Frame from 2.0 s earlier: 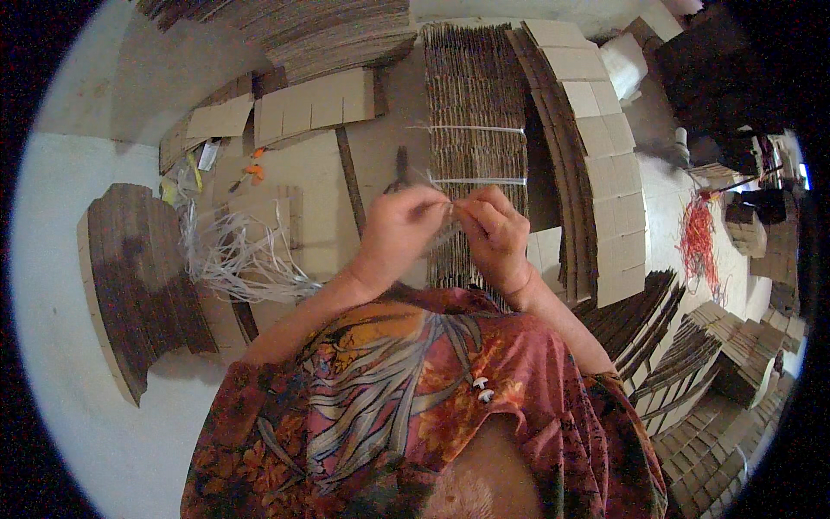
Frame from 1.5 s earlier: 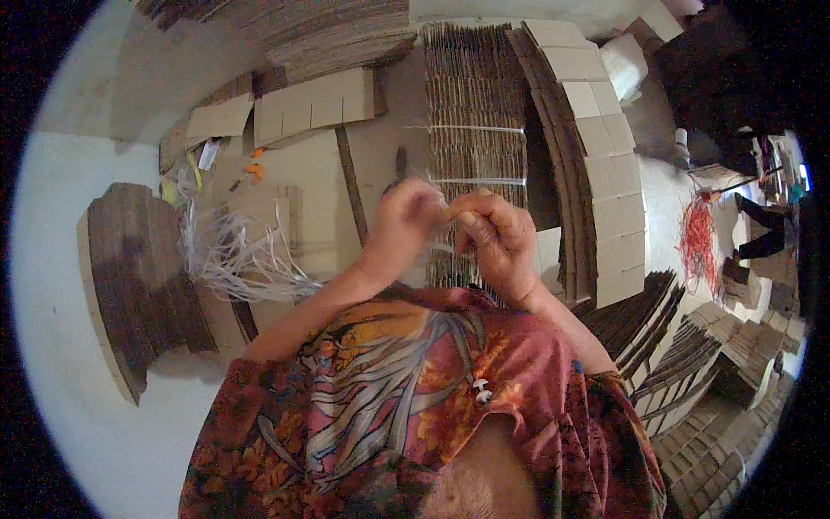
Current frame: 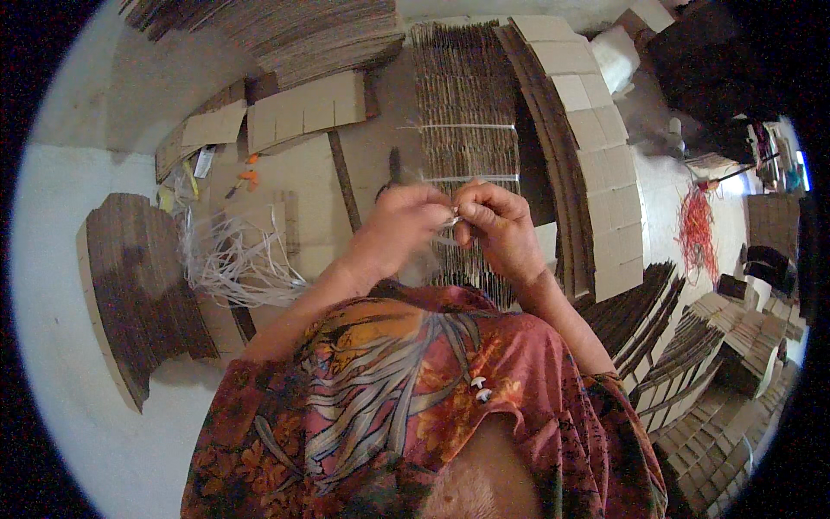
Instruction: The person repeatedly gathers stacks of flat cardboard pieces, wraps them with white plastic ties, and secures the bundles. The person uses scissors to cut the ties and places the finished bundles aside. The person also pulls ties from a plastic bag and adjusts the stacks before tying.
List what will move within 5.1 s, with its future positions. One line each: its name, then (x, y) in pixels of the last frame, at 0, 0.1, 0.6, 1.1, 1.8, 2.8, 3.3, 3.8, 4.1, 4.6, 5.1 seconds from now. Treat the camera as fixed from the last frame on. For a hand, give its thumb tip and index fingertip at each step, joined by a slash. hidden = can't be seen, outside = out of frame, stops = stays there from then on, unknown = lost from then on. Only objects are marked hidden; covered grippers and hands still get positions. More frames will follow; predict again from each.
tied bundle of flat cardboard: (469, 151) (469, 151) (469, 151) (469, 151) (469, 151) (470, 156) (463, 163) (456, 164) (449, 169) (457, 171) (438, 170)
white plastic tie: (453, 217) (453, 220) (451, 208) (455, 206) (399, 255) hidden hidden hidden hidden hidden hidden
left hand: (444, 217)/(448, 211) (443, 218)/(448, 212) (440, 206)/(442, 204) (444, 207)/(448, 202) (366, 259)/(365, 258) (406, 148)/(398, 118) (432, 139)/(417, 133) (466, 133)/(453, 103) (494, 127)/(490, 98) (441, 147)/(433, 117) (381, 157)/(395, 164)
right hand: (464, 206)/(459, 207) (464, 216)/(461, 213) (465, 211)/(465, 205) (472, 209)/(471, 204) (441, 255)/(440, 252) (519, 147)/(539, 141) (501, 152)/(518, 157) (485, 172)/(501, 177) (481, 167)/(498, 175) (477, 165)/(493, 175) (478, 170)/(486, 168)

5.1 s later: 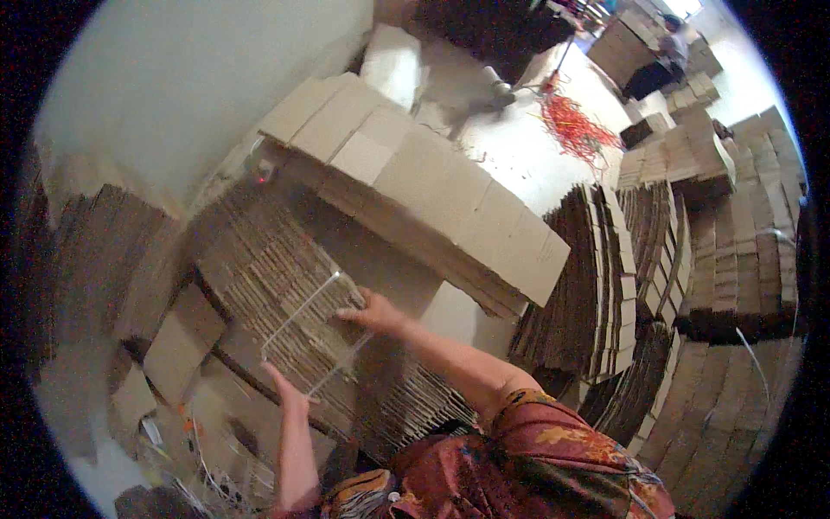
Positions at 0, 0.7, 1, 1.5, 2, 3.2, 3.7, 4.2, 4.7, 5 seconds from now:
tied bundle of flat cardboard: (311, 335) (468, 199) (732, 304) (711, 416) (733, 365) (709, 224) (709, 149) (692, 107) (670, 89) (657, 92)
left hand: (259, 364)/(278, 350) (347, 403)/(329, 356) (580, 471)/(605, 357) (654, 479)/(707, 407) (701, 423)/(743, 366) unknown
right hand: (341, 312)/(349, 294) (559, 341)/(511, 329) (645, 408)/(626, 391) (661, 417)/(649, 398) (681, 383)/(668, 366) (706, 261)/(692, 250) (701, 222)/(688, 214) (697, 185)/(684, 178) (675, 155)/(662, 151) (658, 149)/(645, 145)

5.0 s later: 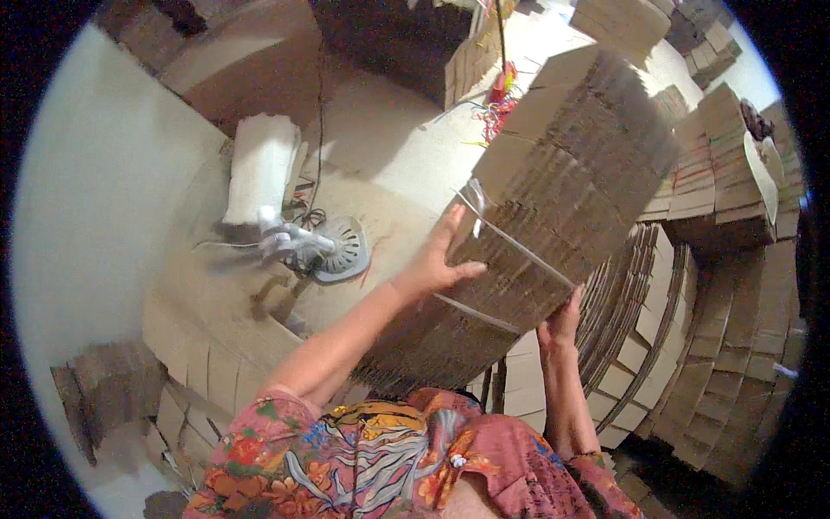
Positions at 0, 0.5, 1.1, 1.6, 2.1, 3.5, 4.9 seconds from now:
tied bundle of flat cardboard: (516, 240) (510, 223) (473, 218) (481, 199) (476, 192) (476, 192) hidden
left hand: (480, 268)/(462, 206) (457, 213)/(440, 190) (434, 215)/(429, 212) (441, 202)/(428, 190) (416, 256)/(418, 266) (421, 379)/(423, 371) (377, 490)/(384, 488)
right hand: (580, 283)/(558, 267) (531, 238)/(506, 236) (484, 237)/(468, 245) (498, 219)/(495, 232) (474, 235)/(477, 246) (448, 328)/(444, 330) (286, 429)/(288, 419)

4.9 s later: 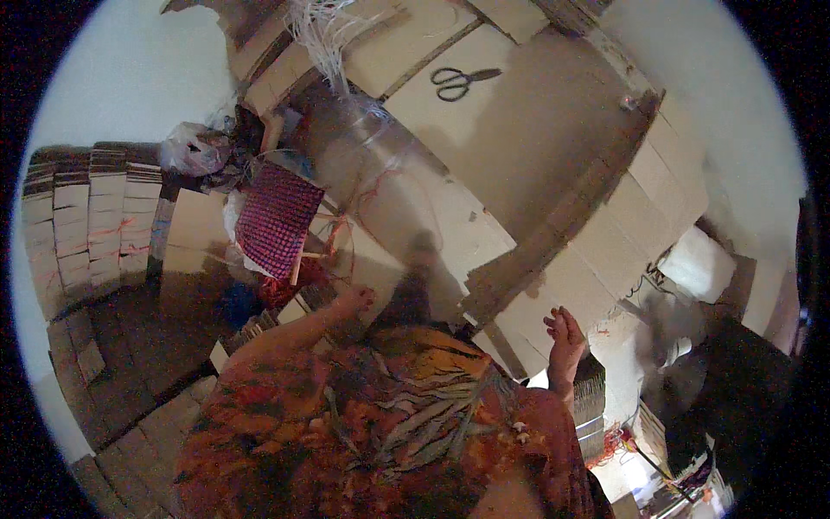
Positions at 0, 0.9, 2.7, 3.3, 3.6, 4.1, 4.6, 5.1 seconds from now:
bunch of white plastic ties: (324, 39) (324, 39) (361, 6) (383, 27) outside outside outside outside
pair of white plastic ties: hidden hidden outside outside (457, 20) outside outside (481, 66)
left hand: (374, 295)/(371, 298) (351, 153)/(352, 146) (401, 46)/(405, 15) (418, 45)/(424, 42) outside outside outside outside
right hand: (560, 317)/(560, 307) (523, 221)/(524, 215) outside outside/(447, 1) (466, 23)/(472, 27) outside (628, 13)/(615, 14) (723, 224)/(717, 223)

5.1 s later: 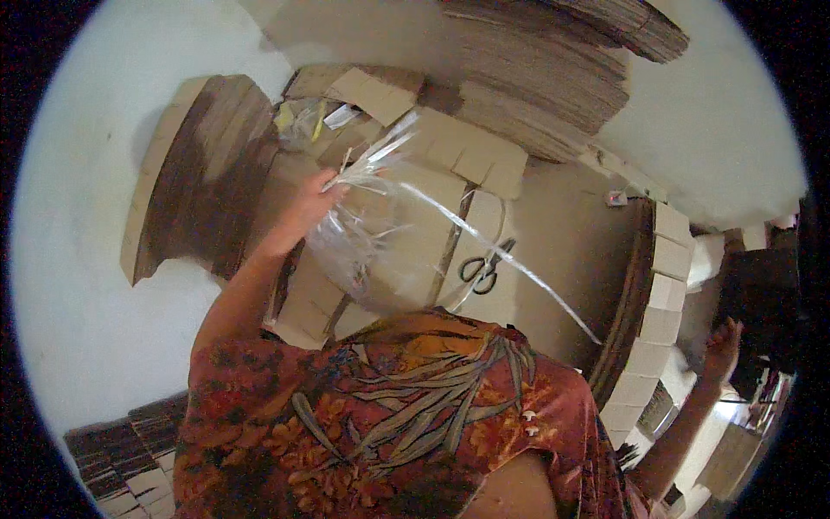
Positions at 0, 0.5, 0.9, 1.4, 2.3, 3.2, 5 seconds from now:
bunch of white plastic ties: (353, 214) (481, 220) (481, 234) (401, 200) (390, 180) (332, 201) (260, 220)
pair of white plastic ties: (506, 257) (510, 266) (496, 251) (606, 300) (625, 329) (590, 303) (617, 369)
left hand: (346, 189)/(346, 180) (449, 173)/(469, 170) (464, 185)/(480, 188) (355, 145)/(367, 150) (350, 135)/(365, 130) (264, 145)/(270, 145) (160, 116)/(161, 105)
right hand: (719, 321)/(715, 318) (518, 255)/(518, 252) (505, 252)/(508, 247) (706, 338)/(703, 340) (681, 292)/(680, 293) (663, 283)/(660, 284) (707, 461)/(706, 454)

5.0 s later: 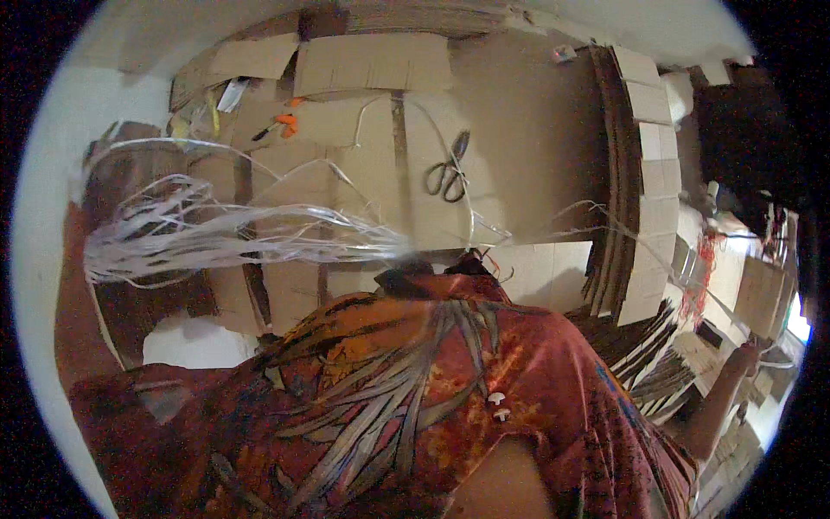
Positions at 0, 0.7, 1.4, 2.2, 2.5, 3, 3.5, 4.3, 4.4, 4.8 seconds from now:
black scissors: (450, 171) (467, 162) (363, 160) (355, 169) stops
bunch of white plastic ties: (214, 234) (302, 206) stops
pair of white plastic ties: (635, 240) (598, 332) (555, 317) (580, 262) (582, 245) (541, 215) (514, 165) (464, 168) (472, 172) (510, 171)
left hand: (78, 205)/(74, 195) (469, 189)/(448, 173) (377, 181)/(370, 171) (554, 286)/(549, 290) (477, 209)/(474, 217) (318, 169)/(317, 173) (263, 172)/(264, 160) (287, 170)/(282, 165) (291, 165)/(286, 160) (409, 149)/(404, 142)
right hand: (752, 331)/(750, 322) (660, 334)/(653, 336) (613, 293)/(605, 294) (675, 251)/(668, 254) (713, 298)/(722, 289) (718, 270)/(716, 265) (646, 138)/(640, 134) (561, 183)/(568, 178) (578, 187)/(594, 175) (664, 229)/(693, 232)

